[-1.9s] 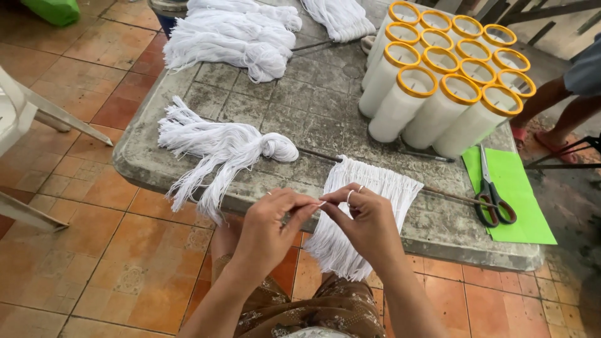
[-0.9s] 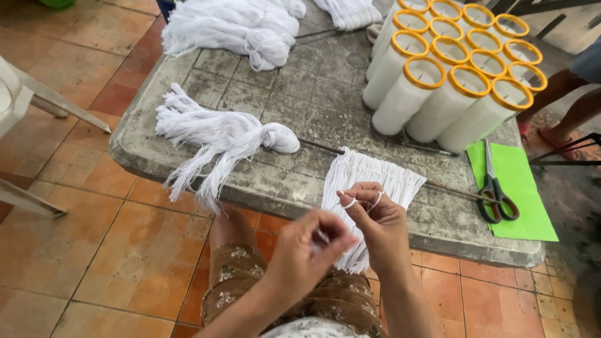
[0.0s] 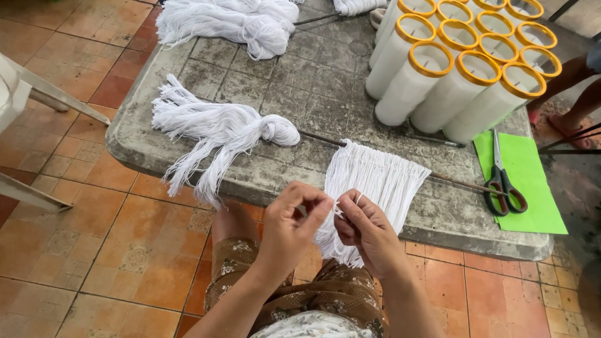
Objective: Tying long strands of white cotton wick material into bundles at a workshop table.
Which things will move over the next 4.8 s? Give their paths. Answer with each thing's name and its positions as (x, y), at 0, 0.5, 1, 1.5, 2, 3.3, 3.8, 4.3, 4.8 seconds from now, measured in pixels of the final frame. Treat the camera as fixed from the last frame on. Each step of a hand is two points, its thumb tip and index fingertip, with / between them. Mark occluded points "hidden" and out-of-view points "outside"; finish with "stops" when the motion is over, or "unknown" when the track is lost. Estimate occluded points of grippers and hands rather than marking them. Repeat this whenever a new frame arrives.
white cotton wick strand: (337, 208) (327, 204) (332, 211) (318, 225) (324, 202) (304, 136) (397, 220) (456, 162) (304, 167)
white cotton wick strand: hidden hidden hidden hidden hidden (272, 140) (320, 231) (359, 164) (273, 174)
left hand: (330, 207)/(330, 210) (309, 191)/(317, 199) (325, 209)/(323, 218) (317, 205)/(310, 187) (320, 212)/(310, 205) (253, 144)/(257, 136) (258, 148)/(260, 131) (283, 169)/(296, 159) (253, 164)/(254, 160)
right hand: (344, 202)/(340, 214) (335, 212)/(333, 215) (337, 210)/(319, 205) (326, 208)/(311, 214) (350, 175)/(325, 163) (280, 139)/(282, 140) (380, 258)/(390, 282) (419, 161)/(421, 163) (281, 186)/(285, 173)

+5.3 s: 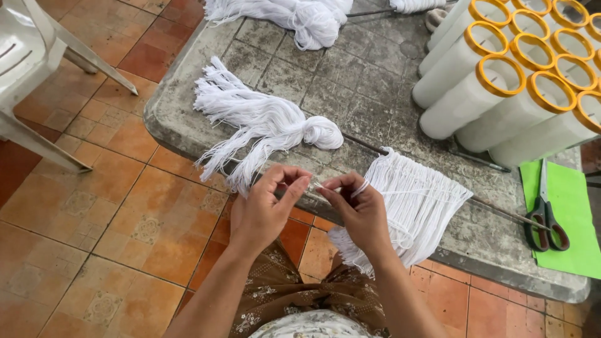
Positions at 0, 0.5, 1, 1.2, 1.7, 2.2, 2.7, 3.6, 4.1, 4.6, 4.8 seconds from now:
white cotton wick strand: (360, 190) (366, 209) (362, 213) (365, 212) (466, 202) (500, 207) hidden hidden hidden hidden hidden
white cotton wick strand: (316, 185) (322, 198) (320, 200) (320, 199) (369, 196) (375, 179) (340, 203) (396, 229) (393, 226) (377, 221) (368, 219)
left hand: (305, 183)/(307, 181) (318, 198)/(315, 200) (314, 195)/(314, 201) (313, 195)/(312, 201) (335, 220)/(344, 232) (286, 180)/(287, 182) (328, 212)/(330, 210) (402, 287)/(388, 293) (391, 230)/(388, 226) (371, 219)/(368, 222) (358, 208)/(358, 212)
right hand: (319, 192)/(324, 189) (325, 203)/(327, 204) (323, 201)/(324, 206) (326, 201)/(327, 206) (398, 177)/(416, 163) (472, 176)/(486, 175) (338, 211)/(340, 202) (388, 222)/(390, 223) (394, 231)/(391, 232) (386, 218)/(381, 225) (386, 220)/(375, 225)

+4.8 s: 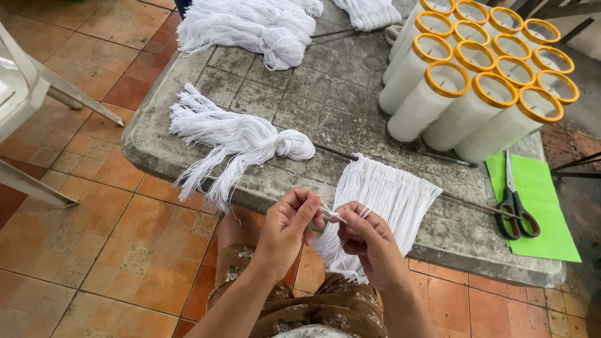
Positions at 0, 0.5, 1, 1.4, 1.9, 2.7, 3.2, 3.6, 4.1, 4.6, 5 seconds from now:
white cotton wick strand: (330, 214) (326, 208) (327, 215) (347, 209) (332, 196) hidden hidden hidden hidden hidden hidden
white cotton wick strand: hidden hidden hidden hidden hidden (284, 145) (311, 144) (339, 160) (377, 181) (282, 183) (303, 196)
left hand: (316, 203)/(319, 208) (311, 201)/(318, 210) (326, 213)/(324, 217) (333, 215)/(336, 206) (320, 207)/(313, 207) (262, 151)/(272, 145) (265, 153)/(274, 144) (277, 148)/(281, 135) (285, 181)/(296, 179) (267, 192)/(270, 190) (289, 200)/(287, 187)
right hand: (347, 214)/(338, 220) (342, 214)/(333, 215) (329, 217)/(332, 221) (359, 197)/(330, 177) (358, 171)/(335, 154) (291, 142)/(293, 148) (325, 145)/(322, 145) unknown

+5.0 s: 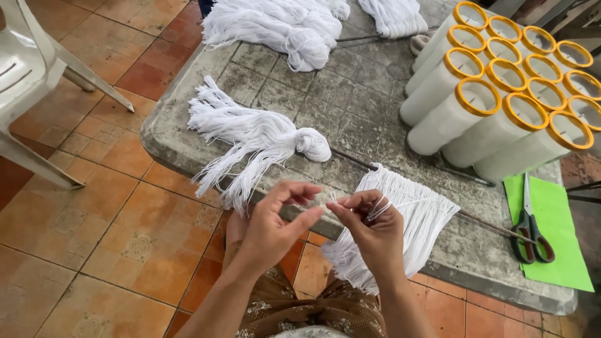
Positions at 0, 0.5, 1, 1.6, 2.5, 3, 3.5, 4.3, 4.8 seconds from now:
white cotton wick strand: (329, 204) (339, 216) (347, 208) (366, 205) (313, 224) (333, 265) (363, 229) (362, 227) (356, 227)
left hand: (316, 208)/(314, 194) (336, 215)/(333, 215) (347, 237)/(338, 189) (303, 218)/(305, 216) (314, 240)/(314, 244) (354, 248)/(359, 236) (364, 239)/(354, 235) (358, 236)/(356, 229) (352, 226)/(353, 231)
right hand: (328, 210)/(345, 205) (334, 224)/(350, 220) (346, 221)/(354, 218) (442, 193)/(450, 203) (314, 221)/(312, 209) (356, 246)/(355, 236) (361, 232)/(362, 223) (367, 230)/(362, 239) (356, 241)/(350, 238)

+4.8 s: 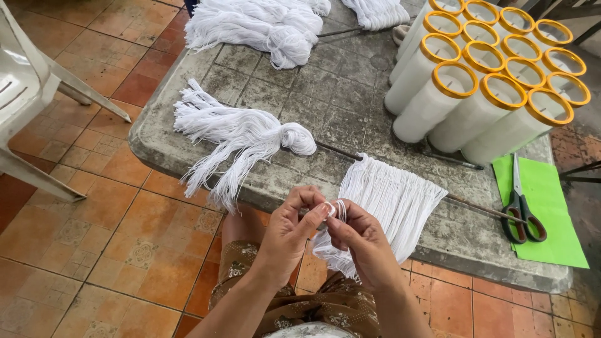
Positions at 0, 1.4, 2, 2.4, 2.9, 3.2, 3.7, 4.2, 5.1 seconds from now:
white cotton wick strand: (330, 209) (346, 204) (327, 221) (338, 203) (336, 199) (377, 168) hidden hidden hidden
white cotton wick strand: hidden hidden hidden hidden hidden hidden (291, 149) (306, 148) (374, 179)
left hand: (324, 207)/(326, 212) (325, 213)/(321, 208) (327, 211)/(327, 195) (323, 215)/(315, 216) (322, 203)/(319, 207) (285, 143)/(283, 134) (281, 158)/(278, 148) (284, 157)/(281, 153) (295, 169)/(303, 170)
right hand: (331, 223)/(326, 221) (343, 214)/(341, 222) (331, 209)/(324, 226) (365, 188)/(331, 168) (350, 175)/(343, 186) (390, 152)/(391, 175) (297, 147)/(298, 143) (311, 147)/(312, 150) (430, 176)/(440, 180)

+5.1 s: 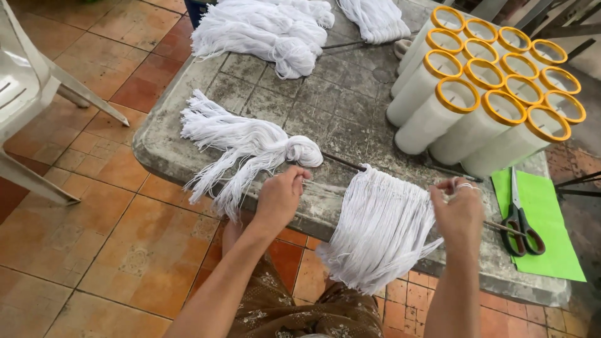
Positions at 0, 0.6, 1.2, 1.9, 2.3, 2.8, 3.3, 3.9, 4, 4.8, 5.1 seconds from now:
white cotton wick strand: (376, 188) (303, 185) (310, 190) (331, 203) (332, 203) (352, 199) (355, 203) (355, 187) (356, 178) (331, 210) (315, 227)
left hand: (298, 177)/(306, 177) (277, 178)/(284, 174) (297, 205)/(292, 202) (332, 225)/(328, 223) (336, 231)/(334, 225) (320, 196)/(316, 197) (346, 216)/(349, 177) (274, 200)/(275, 195) (281, 190)/(271, 193) (345, 241)/(350, 241) (342, 216)/(349, 210)
right hand: (430, 186)/(439, 190) (316, 196)/(321, 191) (321, 181)/(324, 178) (324, 181)/(327, 178) (324, 184)/(327, 181) (423, 177)/(418, 170) (348, 219)/(348, 209) (441, 184)/(452, 193) (442, 179)/(443, 186) (334, 215)/(332, 204) (370, 233)/(373, 224)

